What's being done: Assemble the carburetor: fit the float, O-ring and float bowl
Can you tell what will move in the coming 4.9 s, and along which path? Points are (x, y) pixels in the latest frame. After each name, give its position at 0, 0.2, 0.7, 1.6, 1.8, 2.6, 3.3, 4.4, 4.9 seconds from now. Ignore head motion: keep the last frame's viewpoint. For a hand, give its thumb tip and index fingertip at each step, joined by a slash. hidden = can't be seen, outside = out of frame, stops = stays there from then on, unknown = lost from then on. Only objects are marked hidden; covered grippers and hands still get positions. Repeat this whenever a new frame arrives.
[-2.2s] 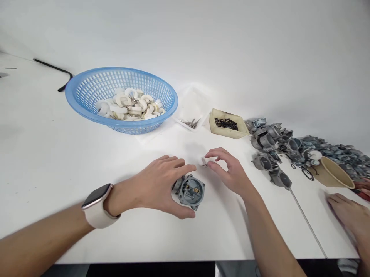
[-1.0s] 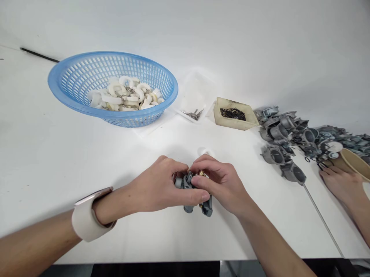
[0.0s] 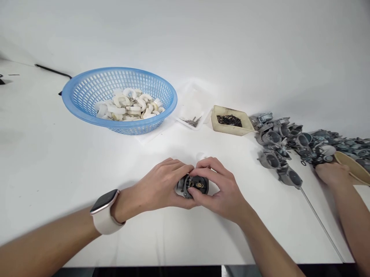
left hand: (193, 194)/(192, 180) (187, 193)/(190, 180) (193, 195)/(198, 178) (197, 203)/(195, 180) (194, 198)/(190, 180) (196, 194)/(189, 177) (198, 202)/(192, 180) stops
right hand: (194, 186)/(190, 177) (195, 186)/(190, 177) (196, 178)/(192, 174) (194, 190)/(194, 176) (191, 188)/(193, 177) (225, 166)/(223, 160) (225, 177)/(214, 176) (195, 174)/(185, 174) (195, 172)/(185, 172)

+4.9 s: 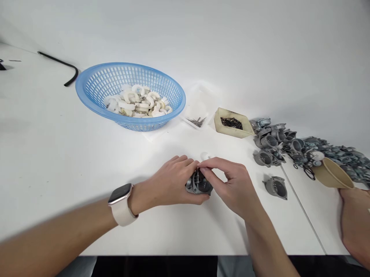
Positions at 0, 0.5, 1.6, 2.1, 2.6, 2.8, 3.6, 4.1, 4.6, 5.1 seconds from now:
right hand: (205, 169)/(196, 168) (206, 171)/(196, 170) (205, 170)/(196, 169) (204, 168)/(197, 167) (203, 167)/(199, 166) (202, 170)/(196, 169) (204, 173)/(192, 172) (204, 175)/(190, 174) (205, 176)/(193, 178) (207, 177)/(198, 182)

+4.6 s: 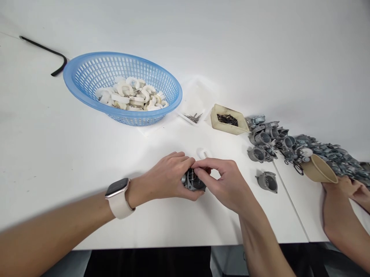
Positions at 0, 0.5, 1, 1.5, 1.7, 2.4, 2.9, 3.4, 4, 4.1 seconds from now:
right hand: (200, 170)/(188, 172) (201, 171)/(192, 177) (200, 171)/(187, 171) (201, 171)/(187, 170) (201, 171)/(187, 170) (201, 171)/(187, 170) (201, 172)/(190, 169) (200, 169)/(190, 163) (201, 166)/(190, 166) (201, 165)/(190, 167)

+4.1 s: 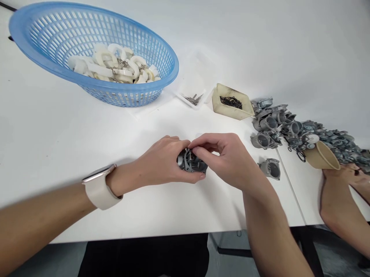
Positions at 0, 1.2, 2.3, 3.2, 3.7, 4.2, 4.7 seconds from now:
grey metal carburetor body: (191, 160) (192, 164) (189, 167) (192, 171) (187, 189) (180, 193) (184, 179)
left hand: (203, 174)/(194, 160) (198, 176)/(195, 157) (195, 177)/(191, 161) (196, 192)/(200, 169) (183, 220)/(189, 190) (169, 213)/(179, 193) (197, 190)/(182, 172)
right hand: (199, 150)/(187, 152) (201, 151)/(186, 145) (200, 156)/(191, 143) (201, 160)/(195, 167) (196, 178)/(203, 187) (192, 182)/(199, 187) (199, 162)/(201, 171)

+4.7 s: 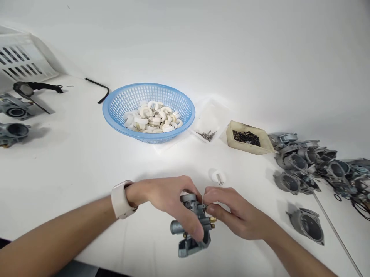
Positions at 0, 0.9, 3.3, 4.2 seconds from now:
grey metal carburetor body: (193, 225) (190, 216) outside outside
left hand: (203, 242)/(192, 216) (209, 237)/(187, 216) outside outside
right hand: (208, 208)/(210, 217) (203, 209)/(209, 213) outside outside

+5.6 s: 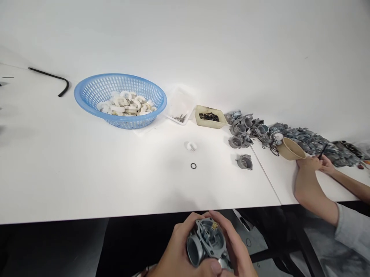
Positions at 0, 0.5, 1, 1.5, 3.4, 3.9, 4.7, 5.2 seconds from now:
grey metal carburetor body: (207, 242) (191, 177) (176, 148) (177, 149) (279, 162) hidden hidden hidden
grey metal carburetor body: hidden hidden outside outside outside outside (163, 161) (174, 147)
left hand: (223, 270)/(213, 229) (199, 192)/(195, 164) (175, 157)/(177, 142) (174, 148)/(177, 142) (131, 151)/(145, 141) outside (160, 164)/(170, 153) (172, 156)/(170, 140)
right hand: (217, 252)/(213, 214) (193, 189)/(192, 160) (177, 157)/(178, 143) (175, 159)/(179, 143) (266, 159)/(276, 164) unknown

